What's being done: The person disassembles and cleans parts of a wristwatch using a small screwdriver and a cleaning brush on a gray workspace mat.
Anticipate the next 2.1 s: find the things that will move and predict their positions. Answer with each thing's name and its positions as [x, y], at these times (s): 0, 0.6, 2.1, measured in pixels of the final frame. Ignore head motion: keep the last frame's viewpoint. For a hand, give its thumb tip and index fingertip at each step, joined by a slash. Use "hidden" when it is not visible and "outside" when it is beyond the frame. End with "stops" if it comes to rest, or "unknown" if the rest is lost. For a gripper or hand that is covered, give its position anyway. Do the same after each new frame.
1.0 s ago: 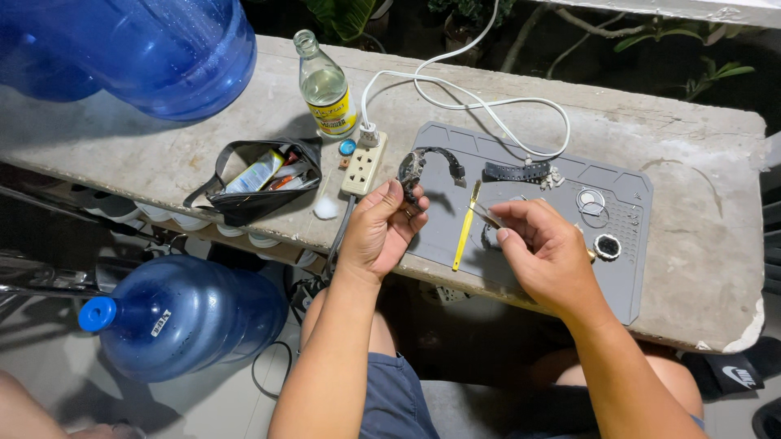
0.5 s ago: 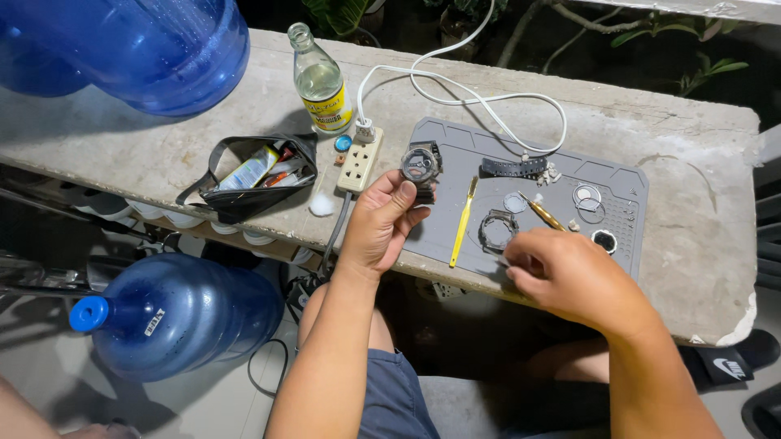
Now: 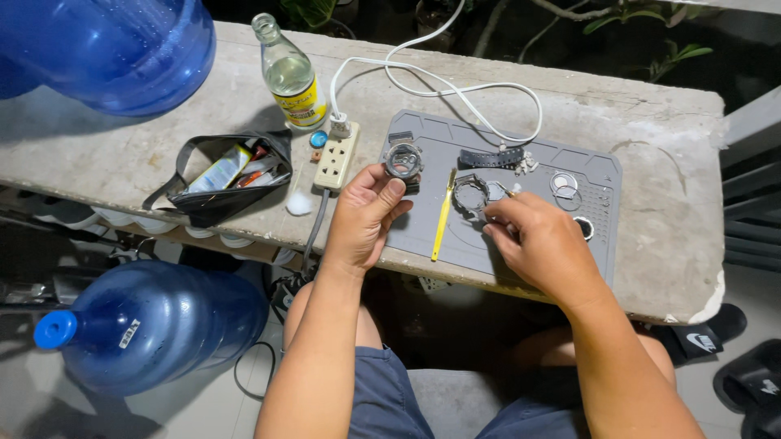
metal tweezers: hidden [478, 235] [499, 225]
right hand: [494, 231]/[488, 220] [495, 247]/[489, 232] [427, 257]/[431, 241]

